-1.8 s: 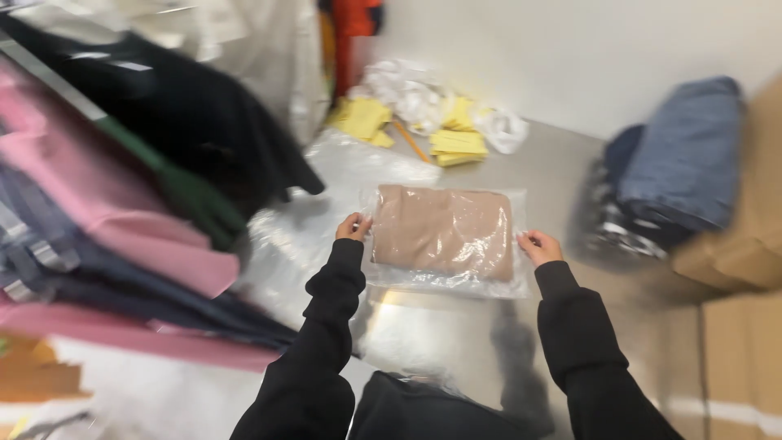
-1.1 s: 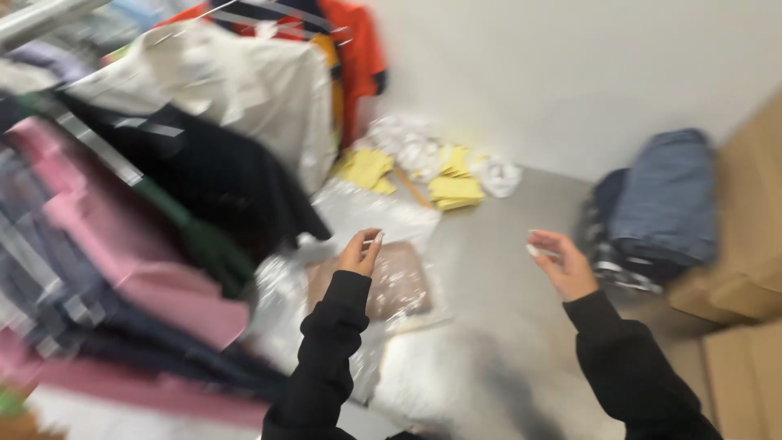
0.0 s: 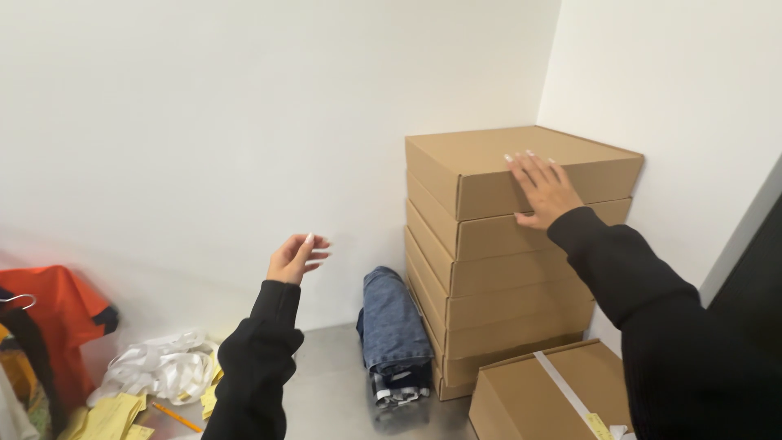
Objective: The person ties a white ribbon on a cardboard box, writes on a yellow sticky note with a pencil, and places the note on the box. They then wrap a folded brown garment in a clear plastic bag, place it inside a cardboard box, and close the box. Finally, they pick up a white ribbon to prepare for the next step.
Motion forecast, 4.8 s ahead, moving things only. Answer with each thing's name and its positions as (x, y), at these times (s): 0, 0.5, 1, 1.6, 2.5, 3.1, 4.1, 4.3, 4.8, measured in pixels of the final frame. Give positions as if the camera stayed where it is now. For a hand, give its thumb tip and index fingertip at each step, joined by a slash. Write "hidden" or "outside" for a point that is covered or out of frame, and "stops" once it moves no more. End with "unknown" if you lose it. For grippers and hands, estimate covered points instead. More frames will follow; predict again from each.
flat cardboard box with hinged lid: (519, 165) (528, 166) (535, 160) (285, 289) outside outside (368, 427) stops
left hand: (313, 236)/(321, 239) (317, 262)/(325, 265) (278, 304)/(285, 304) (200, 416)/(213, 409) outside outside (250, 376)/(244, 378) (245, 376)/(245, 377) outside
right hand: (521, 215)/(508, 164) (522, 211)/(501, 164) (502, 202)/(497, 160) (303, 415)/outside outside outside (385, 378)/(385, 384) (391, 387)/(388, 406) outside

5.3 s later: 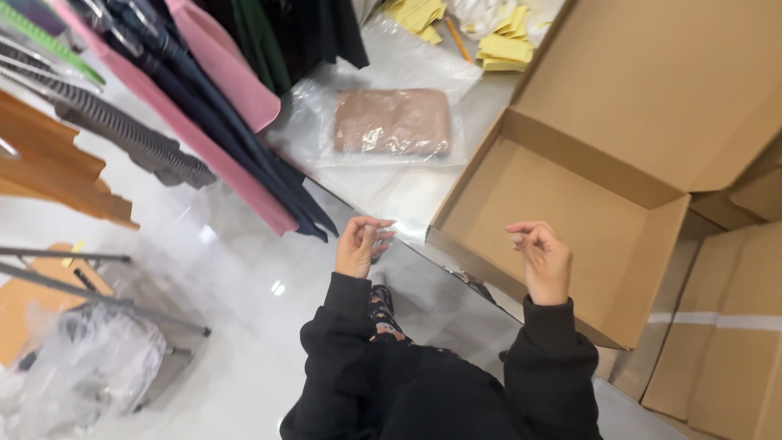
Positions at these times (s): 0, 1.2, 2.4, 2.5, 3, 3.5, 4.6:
folded brown garment in clear plastic bag: (392, 123) (401, 141) (553, 212) (556, 212) (555, 211) (554, 213) hidden
flat cardboard box with hinged lid: (586, 177) (586, 177) (586, 177) (586, 177) (586, 177) (599, 160) (559, 233)
left hand: (372, 220)/(377, 224) (339, 143)/(332, 149) (496, 157)/(488, 164) (495, 163)/(487, 168) (507, 147)/(511, 119) (523, 107)/(528, 89) (460, 175)/(465, 169)
right hand: (512, 232)/(517, 254) (466, 141)/(472, 151) (628, 245)/(634, 250) (626, 244)/(634, 250) (640, 244)/(640, 247) (656, 236)/(656, 239) (671, 318)/(665, 303)

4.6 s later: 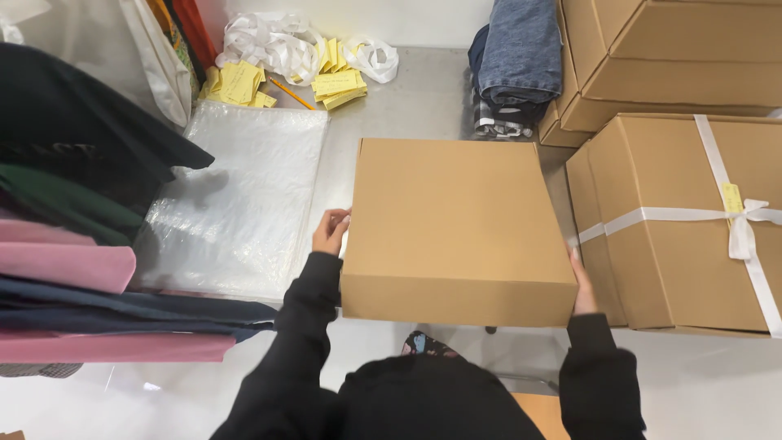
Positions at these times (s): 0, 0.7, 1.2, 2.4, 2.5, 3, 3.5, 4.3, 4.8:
flat cardboard box with hinged lid: (458, 226) (459, 232) (454, 235) (449, 211) (447, 206) (464, 190) stops
long white ribbon: (293, 57) (293, 57) (293, 57) (293, 57) (293, 57) (293, 57) (293, 57) (293, 57) (289, 40)
left hand: (349, 220)/(350, 212) (355, 273)/(346, 257) (366, 279)/(342, 267) (359, 283)/(357, 263) (357, 278)/(355, 259) (337, 260)/(335, 244) (267, 158)/(275, 155) (313, 90)/(311, 87) (301, 58)/(291, 38)
right hand: (573, 253)/(563, 241) (561, 289)/(576, 272) (545, 298)/(565, 291) (443, 290)/(436, 259) (441, 286)/(434, 254) (410, 242)/(418, 223) (336, 136)/(337, 130) (357, 97)/(357, 95) (340, 88)/(339, 88)

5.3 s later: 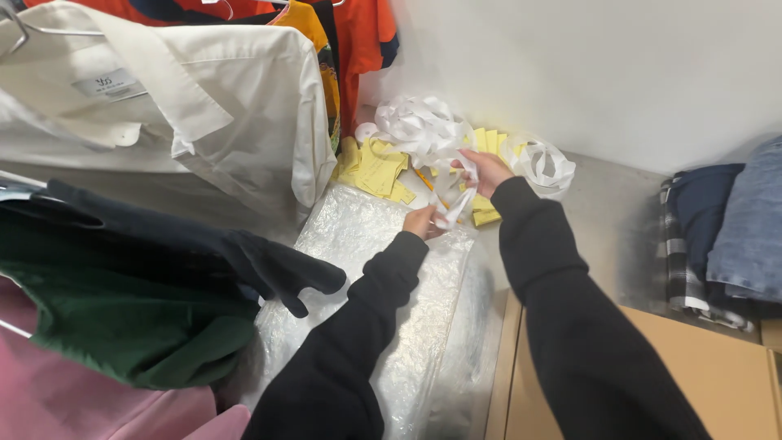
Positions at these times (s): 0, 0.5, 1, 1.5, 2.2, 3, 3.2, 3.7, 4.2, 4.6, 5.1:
long white ribbon: (447, 189) (459, 172) (534, 244) (515, 232) (494, 253) (491, 318) (497, 365) outside outside outside outside
left hand: (435, 201)/(440, 213) (440, 121)/(447, 137) (434, 105)/(403, 119) (439, 127)/(402, 123) (525, 234)/(522, 229) (413, 245)/(413, 248) (502, 309)/(482, 298) (501, 437)/outside outside outside outside
right hand: (461, 147)/(455, 154) (476, 188)/(485, 206) (583, 211)/(581, 240) (517, 215)/(524, 208) (542, 192)/(490, 198) (564, 308)/(556, 321) (498, 393)/(504, 421) outside outside outside outside

